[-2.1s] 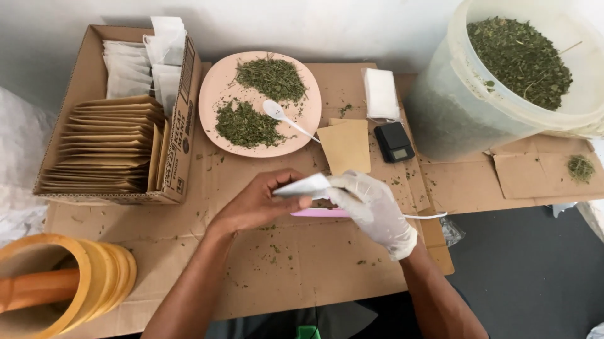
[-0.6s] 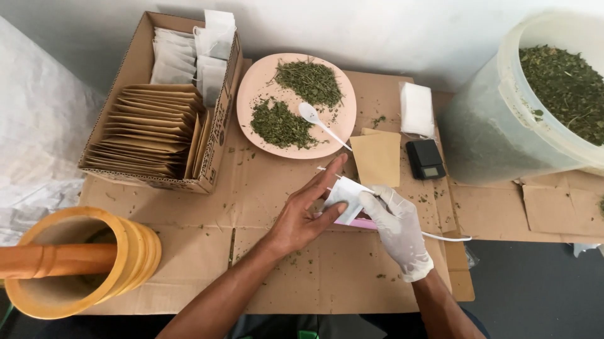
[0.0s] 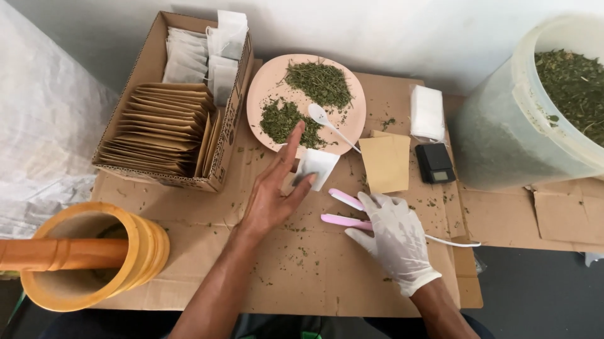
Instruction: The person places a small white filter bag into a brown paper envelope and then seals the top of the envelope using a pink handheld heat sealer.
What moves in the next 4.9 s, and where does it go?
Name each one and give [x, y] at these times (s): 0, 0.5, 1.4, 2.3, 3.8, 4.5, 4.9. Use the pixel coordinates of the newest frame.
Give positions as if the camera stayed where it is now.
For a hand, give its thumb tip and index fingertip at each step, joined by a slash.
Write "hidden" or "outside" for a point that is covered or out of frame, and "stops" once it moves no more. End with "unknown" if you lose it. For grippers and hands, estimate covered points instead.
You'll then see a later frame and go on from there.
small white filter bag: [317, 169] [323, 177] [353, 213] [350, 211] [320, 182] [315, 176] [315, 175]
pink handheld heat sealer: [354, 213] [368, 205] [370, 208] [369, 206] [337, 177] [331, 171] [332, 172]
left hand: [313, 179]/[296, 127] [318, 186]/[308, 137] [351, 220]/[362, 168] [347, 216]/[356, 166] [314, 182]/[315, 134] [314, 174]/[314, 132] [314, 171]/[312, 132]
right hand: [352, 234]/[362, 197] [364, 223]/[370, 201] [367, 221]/[371, 195] [368, 216]/[370, 197] [336, 185]/[340, 171] [332, 179]/[337, 163] [333, 180]/[338, 164]

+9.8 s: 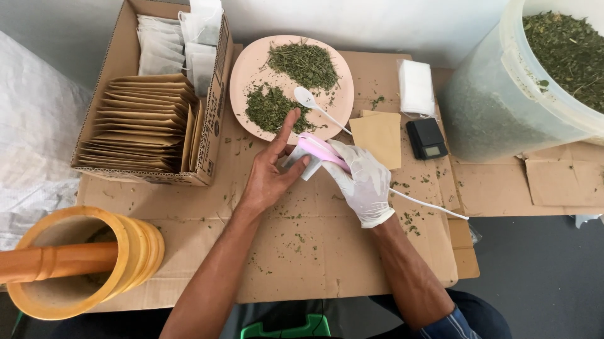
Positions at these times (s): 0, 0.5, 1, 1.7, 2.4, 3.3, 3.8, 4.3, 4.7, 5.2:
small white filter bag: [307, 161] [306, 161] [306, 161] [305, 163] [281, 140] [283, 142] [284, 144] [296, 152] [313, 172] [313, 171]
pink handheld heat sealer: [323, 152] [323, 151] [322, 156] [318, 158] [339, 194] [353, 202] stops
brown paper envelope: [377, 141] [377, 141] [377, 141] [377, 141] [377, 141] [376, 142] [381, 137] [382, 125] [322, 164] [304, 192]
left hand: [308, 160]/[291, 110] [308, 160]/[291, 110] [306, 159]/[291, 111] [305, 162]/[290, 113] [274, 136]/[245, 95] [278, 143]/[250, 100] [280, 144]/[253, 98] [293, 154]/[270, 104] [311, 174]/[300, 117] [307, 172]/[300, 118]
right hand: [324, 161]/[330, 145] [324, 160]/[330, 144] [323, 164]/[328, 149] [319, 167]/[325, 148] [340, 205]/[345, 174] [379, 176]/[375, 154] [382, 165]/[382, 151] [409, 122]/[410, 117] [339, 155]/[335, 143] [334, 159]/[335, 143]

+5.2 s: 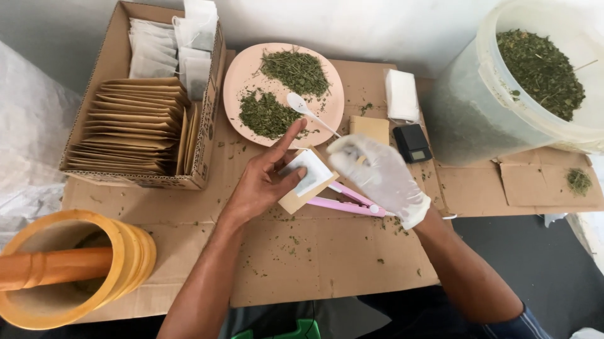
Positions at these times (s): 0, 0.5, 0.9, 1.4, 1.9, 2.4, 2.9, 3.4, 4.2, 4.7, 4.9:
small white filter bag: [310, 172] [310, 176] [358, 137] [349, 183] [342, 187] [344, 194] hidden hidden hidden hidden hidden
brown paper envelope: [302, 191] [301, 194] [296, 174] [325, 175] [325, 167] [325, 181] [327, 182] [327, 177] [335, 193] [336, 198] [336, 199]
left hand: [303, 173]/[297, 121] [309, 176]/[302, 123] [290, 165]/[245, 103] [319, 177]/[323, 122] [328, 190]/[348, 159] [329, 198]/[339, 165] [327, 200]/[340, 164] [324, 204]/[342, 146] [335, 218]/[348, 166] [331, 216]/[351, 171] [333, 214]/[352, 175]
right hand: [329, 160]/[329, 145] [321, 172]/[316, 152] [376, 138]/[362, 134] [332, 186]/[333, 182] [314, 172]/[320, 167] [331, 175]/[339, 185] [335, 174]/[332, 175] [333, 184]/[334, 181] [347, 200]/[338, 194] [346, 206]/[336, 194] [349, 204]/[332, 182]

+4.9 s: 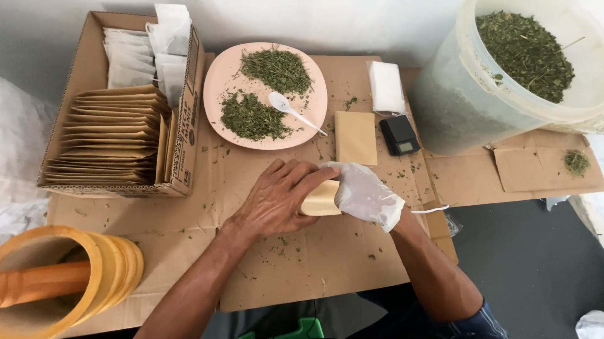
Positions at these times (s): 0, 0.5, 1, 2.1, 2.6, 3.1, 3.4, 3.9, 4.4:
small white filter bag: hidden [350, 156] [339, 174] [322, 159] [319, 163] [311, 163] [307, 166] hidden hidden
brown paper envelope: [321, 198] [303, 180] [306, 184] [299, 171] [297, 171] [296, 169] [294, 171] [302, 174] [306, 175]
left hand: [320, 212]/[335, 172] [308, 196]/[306, 156] [315, 202]/[309, 159] [311, 194]/[293, 144] [307, 186]/[291, 140] [305, 181]/[289, 141] [307, 180]/[293, 143] [307, 184]/[301, 150] [306, 180]/[305, 153]
right hand: [337, 201]/[320, 180] [358, 161]/[352, 150] [355, 173]/[352, 165] [327, 169]/[341, 121] [317, 173]/[321, 165] [311, 174]/[310, 169] [302, 183]/[296, 177] [292, 194]/[286, 176] [296, 195]/[294, 175]

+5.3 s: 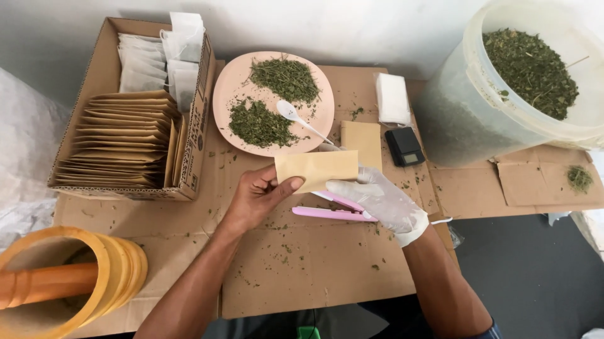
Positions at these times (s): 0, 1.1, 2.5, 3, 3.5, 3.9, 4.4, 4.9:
brown paper envelope: [316, 169] [300, 162] [294, 155] [298, 160] [300, 157] [305, 204] [303, 199] [303, 205]
left hand: [299, 184]/[304, 164] [273, 167]/[278, 159] [272, 164]/[273, 153] [272, 171]/[273, 159] [273, 173]/[274, 160] [308, 202]/[309, 188] [292, 174]/[290, 191] [292, 182]/[298, 176]
right hand: [321, 183]/[311, 166] [344, 163]/[342, 147] [339, 168]/[338, 153] [334, 172]/[338, 163] [312, 168]/[317, 159] [324, 195]/[329, 192] [315, 186]/[319, 183] [315, 185]/[313, 183]

